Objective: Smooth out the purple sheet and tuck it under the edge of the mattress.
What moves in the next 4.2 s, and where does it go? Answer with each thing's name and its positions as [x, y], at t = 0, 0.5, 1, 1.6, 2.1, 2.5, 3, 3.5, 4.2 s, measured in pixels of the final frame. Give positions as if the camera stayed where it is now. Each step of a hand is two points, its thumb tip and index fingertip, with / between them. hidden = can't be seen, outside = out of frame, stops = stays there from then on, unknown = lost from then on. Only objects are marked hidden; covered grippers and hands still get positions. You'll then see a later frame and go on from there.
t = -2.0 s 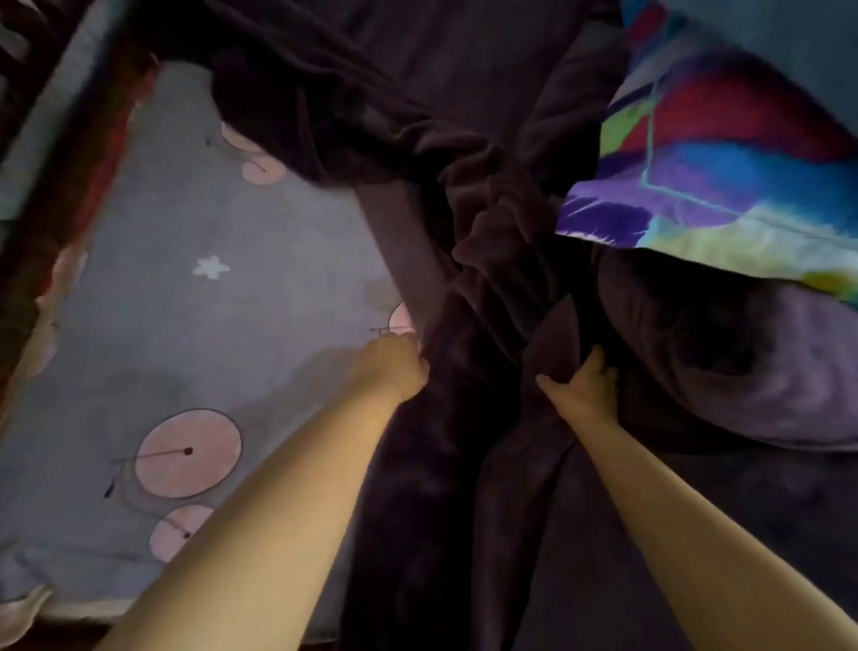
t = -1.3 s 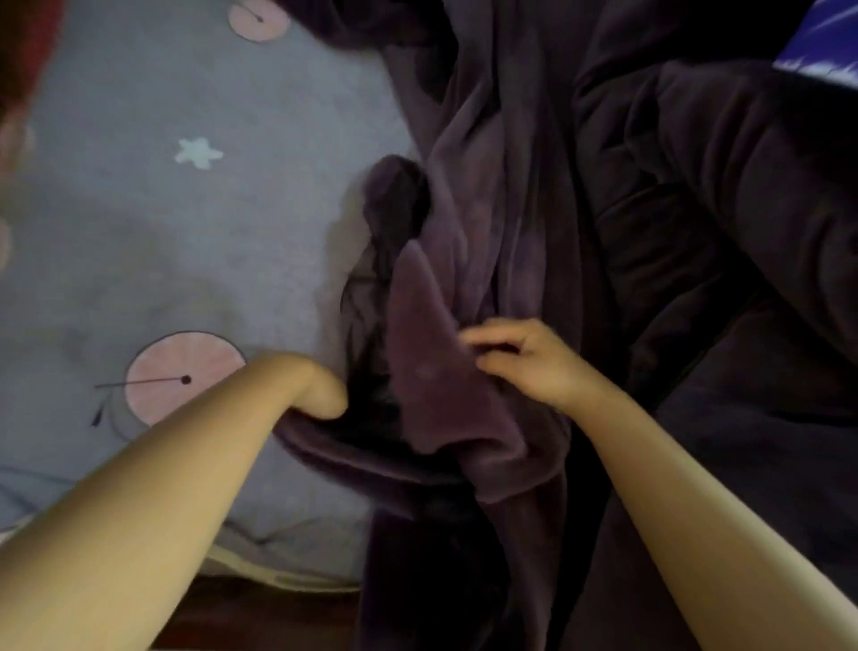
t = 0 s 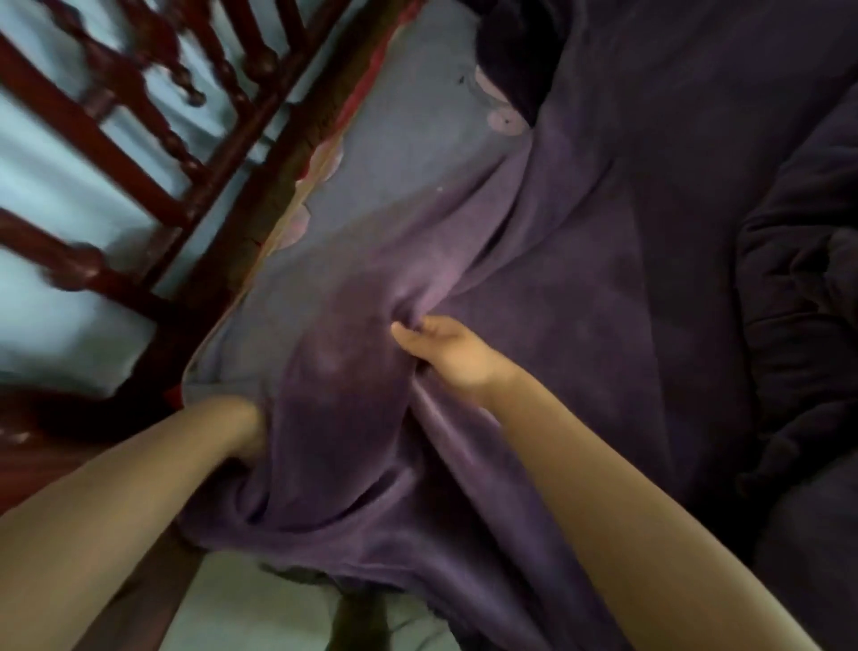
purple fleece sheet: [543, 309] [484, 333] [474, 395] [447, 417] [446, 405] [459, 349] [466, 279] [404, 227] [409, 264]
right hand: [393, 340]/[375, 353] [391, 438]/[392, 444] [371, 580]/[355, 541] outside/[395, 612] [345, 560]/[367, 512] [342, 453]/[340, 448] [337, 294]/[325, 272] [235, 236]/[237, 224] [246, 239]/[243, 237]

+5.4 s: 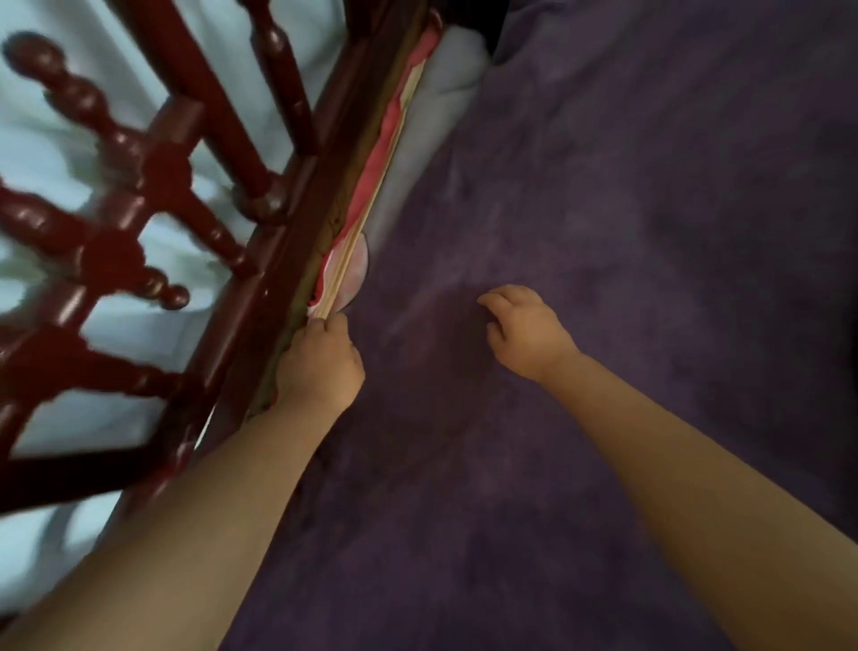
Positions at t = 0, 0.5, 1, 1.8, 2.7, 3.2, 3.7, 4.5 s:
purple fleece sheet: [603, 282] [621, 225] [619, 227] [592, 222] [588, 168] [588, 167] [587, 165] [579, 169]
left hand: [342, 339]/[336, 318] [407, 206]/[416, 195] [470, 185]/[483, 180] [370, 155]/[360, 167] [417, 91]/[405, 82] unknown
right hand: [491, 324]/[481, 295] [520, 213]/[516, 196] [538, 198]/[521, 195] [477, 183]/[477, 168] [497, 117]/[518, 91] [529, 95]/[546, 85] [500, 94]/[526, 93] [487, 87]/[504, 64]

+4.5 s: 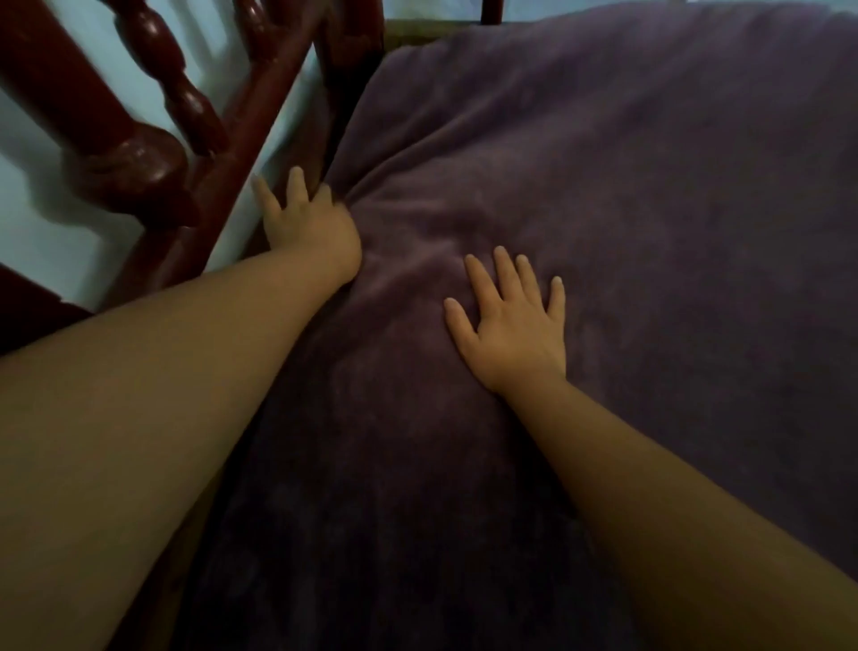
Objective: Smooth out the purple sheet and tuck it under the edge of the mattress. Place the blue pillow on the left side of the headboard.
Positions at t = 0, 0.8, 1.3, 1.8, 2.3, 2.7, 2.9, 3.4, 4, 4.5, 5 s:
purple fleece sheet: [590, 309] [573, 466] [614, 415] [636, 444] [562, 567] [637, 502] stops
left hand: [339, 225]/[332, 199] [427, 375]/[393, 324] [417, 374]/[394, 324] [421, 371]/[393, 322] [497, 619]/[462, 510] outside unknown
right hand: [448, 298]/[468, 250] [470, 284]/[472, 248] [524, 369]/[516, 332] [537, 581]/[564, 513] [573, 560]/[577, 480] outside unknown

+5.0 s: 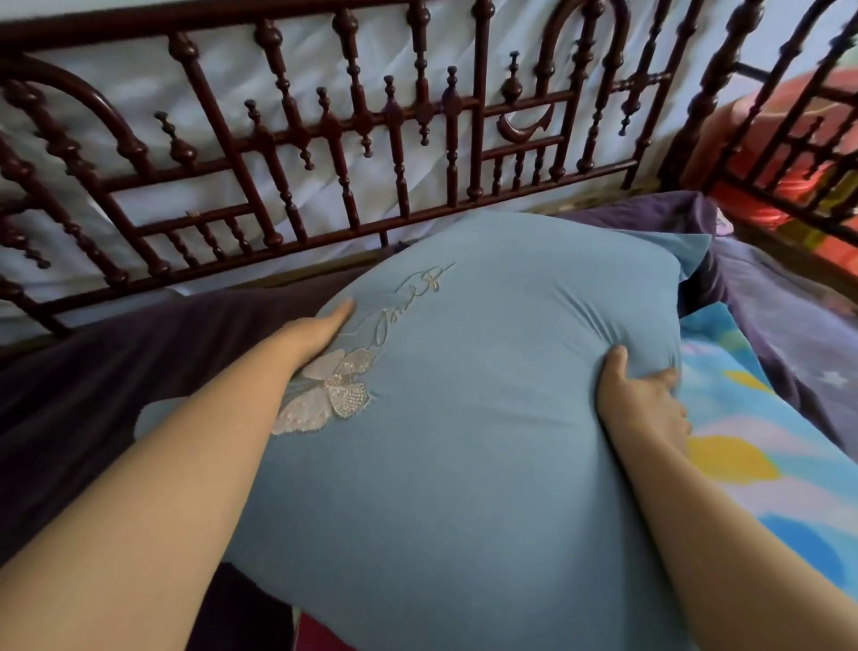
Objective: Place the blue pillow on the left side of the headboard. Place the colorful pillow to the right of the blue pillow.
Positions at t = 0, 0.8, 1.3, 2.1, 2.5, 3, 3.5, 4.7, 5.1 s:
blue butterfly pillow: [476, 430] outside outside outside outside outside outside outside outside
left hand: [357, 297]/[323, 331] outside unknown
right hand: [622, 347]/[675, 373] [662, 402]/[688, 428] outside outside outside [13, 637]/[89, 578] [57, 585]/[90, 581] outside outside

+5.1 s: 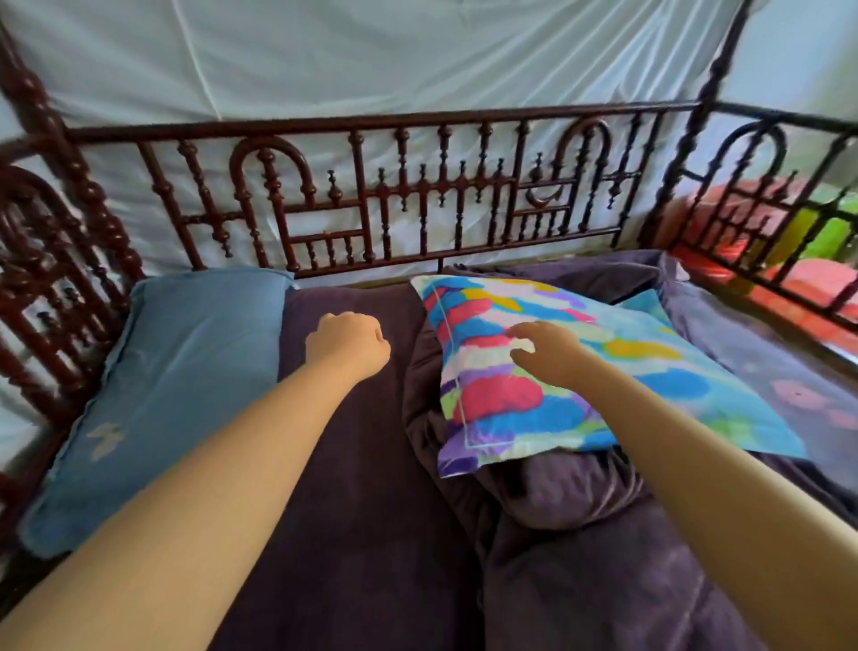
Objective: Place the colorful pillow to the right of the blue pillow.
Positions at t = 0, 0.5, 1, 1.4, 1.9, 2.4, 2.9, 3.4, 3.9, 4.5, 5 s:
colorful feather-print pillow: [597, 369] [597, 369] [565, 377] [574, 342] [594, 479] [601, 479] [465, 508] outside outside [197, 535] [197, 535]
left hand: [375, 331]/[374, 332] [489, 347]/[467, 352] [493, 336]/[460, 354] [499, 364]/[478, 386] [568, 377]/[516, 370] [564, 381]/[527, 405] [365, 423]/[320, 453] outside outside outside [337, 509]/[344, 508]
right hand: [512, 350]/[503, 330] [644, 403]/[651, 410] [613, 360]/[623, 398] [628, 286]/[637, 277] [738, 389]/[736, 413] [736, 355]/[735, 374] [623, 346]/[613, 370] [301, 585]/[324, 628] [229, 641]/[260, 643] outside [470, 476]/[467, 465]

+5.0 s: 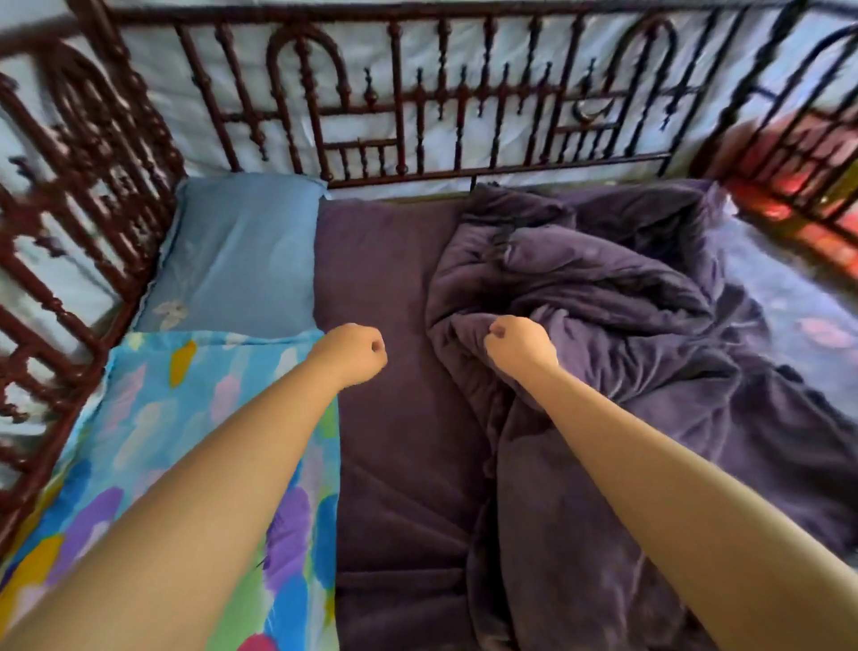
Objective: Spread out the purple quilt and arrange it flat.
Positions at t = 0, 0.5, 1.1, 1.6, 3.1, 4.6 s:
purple quilt: [583, 356] [583, 356] [583, 356] [578, 327] [409, 159] [371, 268]
left hand: [375, 348]/[380, 352] [557, 280]/[546, 285] [569, 242]/[557, 241] [565, 302]/[554, 283] [255, 79]/[250, 101] [394, 168]/[391, 168]
right hand: [490, 333]/[487, 330] [697, 286]/[683, 296] [705, 262]/[697, 271] [639, 286]/[656, 255] outside/[479, 9] [461, 161]/[460, 158]

